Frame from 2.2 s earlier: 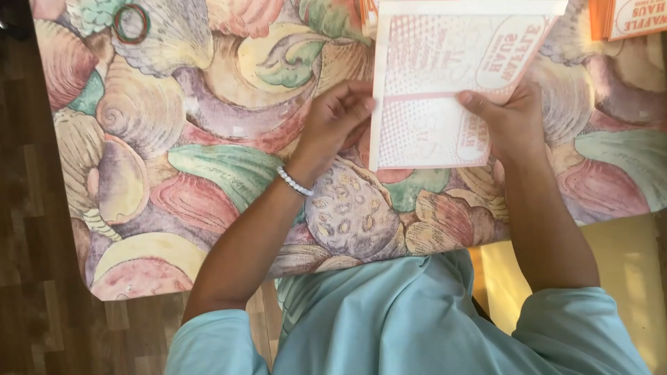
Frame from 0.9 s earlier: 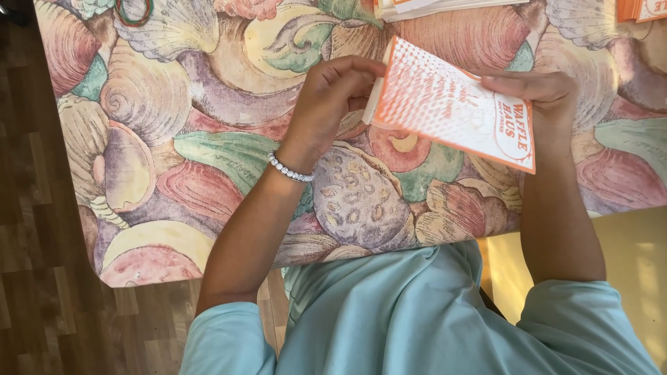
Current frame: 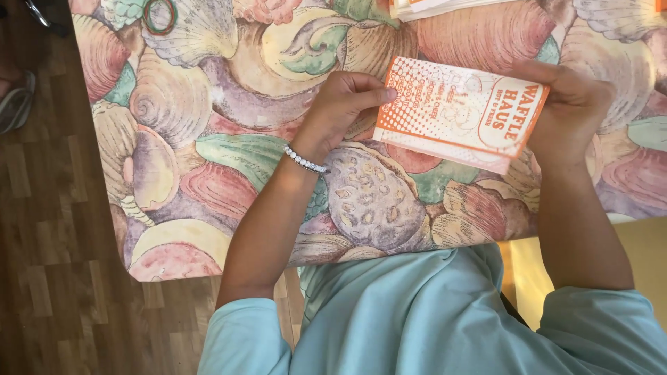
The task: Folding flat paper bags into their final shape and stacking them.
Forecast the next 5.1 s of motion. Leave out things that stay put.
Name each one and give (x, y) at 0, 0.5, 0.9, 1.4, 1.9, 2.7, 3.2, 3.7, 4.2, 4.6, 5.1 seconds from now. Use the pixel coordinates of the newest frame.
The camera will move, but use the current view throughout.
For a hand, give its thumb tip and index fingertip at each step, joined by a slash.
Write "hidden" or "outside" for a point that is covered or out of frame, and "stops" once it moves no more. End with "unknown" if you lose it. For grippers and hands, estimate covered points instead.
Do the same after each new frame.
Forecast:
orange and white Waffle Haus paper bag: (459, 112) (462, 122) (505, 46) (507, 36) (498, 43) (458, 56) (444, 63) (455, 59) (451, 82) (474, 95) (449, 18)
left hand: (396, 94)/(393, 98) (435, 104)/(424, 111) (454, 69)/outside (454, 36)/(448, 15) (451, 35)/(449, 13) (415, 20)/(412, 12) (383, 4)/(376, 1) (390, 18)/(378, 10) (403, 22)/(388, 15) (421, 30)/(419, 18) (397, 20)/(387, 12)
right hand: (506, 83)/(520, 62) (474, 141)/(479, 19) (500, 43)/outside (492, 34)/outside (489, 37)/outside (499, 57)/(548, 30) (541, 50)/outside (551, 40)/(543, 16) (563, 27)/(576, 16) outside (401, 52)/(413, 49)

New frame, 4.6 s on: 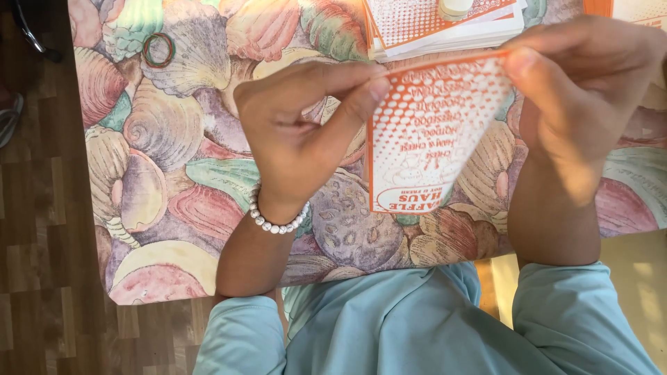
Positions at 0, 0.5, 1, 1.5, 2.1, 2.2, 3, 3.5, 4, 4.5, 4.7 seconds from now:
orange and white Waffle Haus paper bag: (429, 130) (406, 68) (385, 165) (384, 161) (384, 160) (385, 160) (386, 160) (389, 160) (391, 160) (390, 159) (374, 167)
left hand: (379, 80)/(376, 71) (363, 69)/(355, 62) (346, 160)/(345, 147) (356, 196)/(363, 159) (355, 195)/(358, 150) (354, 195)/(358, 151) (355, 200)/(358, 152) stops
right hand: (509, 47)/(516, 42) (369, 93)/(378, 91) (369, 201)/(366, 199) (377, 193)/(367, 195) (384, 192)/(393, 194) (391, 190)/(390, 192) (394, 184)/(389, 190) (415, 178)/(405, 187) (422, 180)/(417, 182) (407, 171)/(403, 171) (381, 149)/(367, 138)

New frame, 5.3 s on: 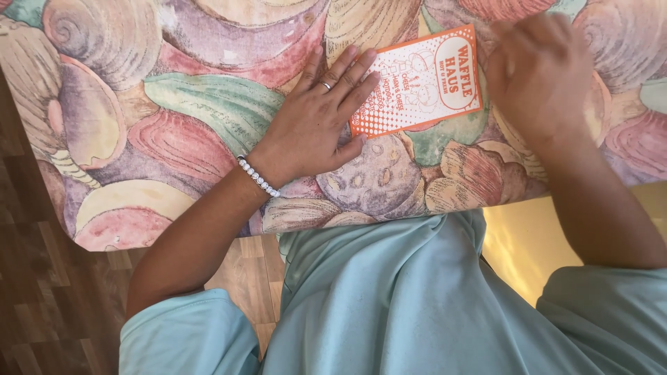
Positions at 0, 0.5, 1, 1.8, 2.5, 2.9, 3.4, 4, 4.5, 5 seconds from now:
orange and white Waffle Haus paper bag: (412, 83) (414, 87) (415, 85) (409, 87) (410, 86) (398, 90) (416, 83) (410, 84) (441, 115) (475, 116)
left hand: (367, 137)/(380, 74) (366, 137)/(371, 86) (371, 139)/(375, 85) (366, 138)/(372, 84) (367, 138)/(369, 75) (367, 138)/(369, 75) (369, 135)/(370, 74) (368, 133)/(376, 78) (426, 77)/(422, 88) (483, 71)/(478, 85)
right hand: (503, 51)/(502, 58) (432, 139)/(430, 128) (521, 93)/(495, 98) (492, 59)/(469, 39) (452, 119)/(440, 124) (412, 87)/(395, 52) (466, 68)/(487, 34) (436, 116)/(437, 111) (436, 97)/(457, 74) (545, 102)/(580, 72)

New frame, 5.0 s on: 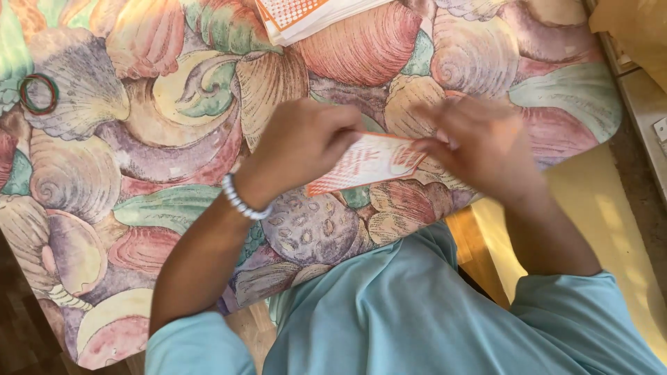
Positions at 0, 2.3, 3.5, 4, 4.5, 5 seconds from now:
orange and white Waffle Haus paper bag: (367, 161) outside hidden hidden hidden hidden
stack of folded orange paper bags: hidden outside outside outside (517, 17) outside
left hand: (354, 130)/(355, 140) outside (482, 17)/outside (474, 25)/outside (483, 63)/(463, 48) (474, 24)/(463, 20)
right hand: (419, 134)/(429, 107) outside outside (523, 0)/outside outside outside

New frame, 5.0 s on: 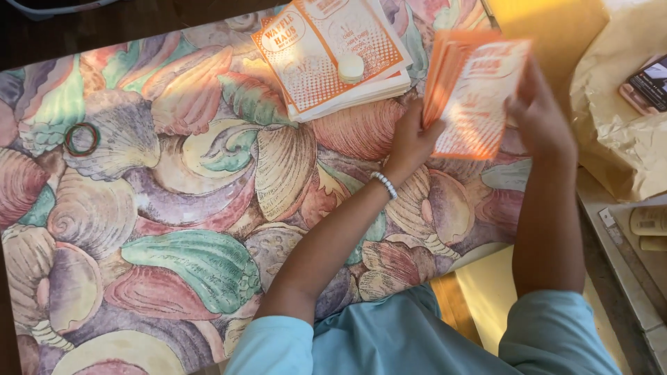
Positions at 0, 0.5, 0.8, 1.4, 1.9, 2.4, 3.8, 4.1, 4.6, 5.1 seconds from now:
stack of folded orange paper bags: (474, 96) (479, 72) (492, 44) (504, 61) (490, 67) (464, 79) stops
bunch of flat unfolded paper bags: (331, 52) (331, 52) (331, 52) (331, 52) (331, 52) (324, 57) (330, 74) (323, 74) stops
left hand: (443, 119)/(435, 115) (467, 93)/(454, 96) (480, 57)/(473, 62) (476, 97)/(465, 100) (306, 116)/(289, 85) (319, 116)/(315, 87) (311, 102)/(307, 106) (310, 101)/(288, 84) (310, 93)/(306, 96) (311, 91)/(311, 91)
right hand: (498, 99)/(508, 55) (485, 120)/(492, 90) (523, 65)/(518, 67) (532, 76)/(529, 78) (498, 70)/(505, 68) (326, 98)/(322, 81) (311, 104)/(310, 97) (320, 85)/(321, 87) (323, 85)/(323, 83) (318, 90)/(321, 87)

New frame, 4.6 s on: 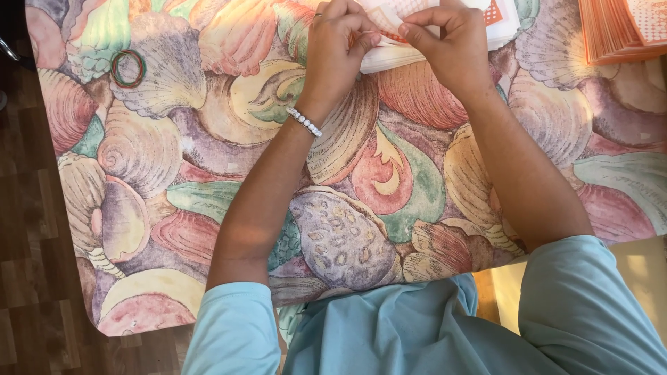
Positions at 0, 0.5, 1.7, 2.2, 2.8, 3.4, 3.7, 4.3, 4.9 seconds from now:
bunch of flat unfolded paper bags: (401, 15) (402, 16) outside (422, 1) (373, 80) (386, 97) (386, 99) (379, 100) (380, 98)
left hand: (383, 34)/(378, 38) (387, 32)/(387, 32) (379, 9)/(366, 11) (311, 15)/outside (290, 111)/(290, 88) (301, 120)/(300, 110) (299, 122)/(296, 98) (296, 116)/(297, 106) (297, 116)/(303, 116)
right hand: (401, 26)/(402, 22) (394, 31)/(398, 28) (439, 3)/(459, 9) (444, 44)/outside (409, 108)/(436, 69) (419, 101)/(429, 108) (419, 108)/(431, 109) (418, 110)/(436, 80) (415, 108)/(425, 92)

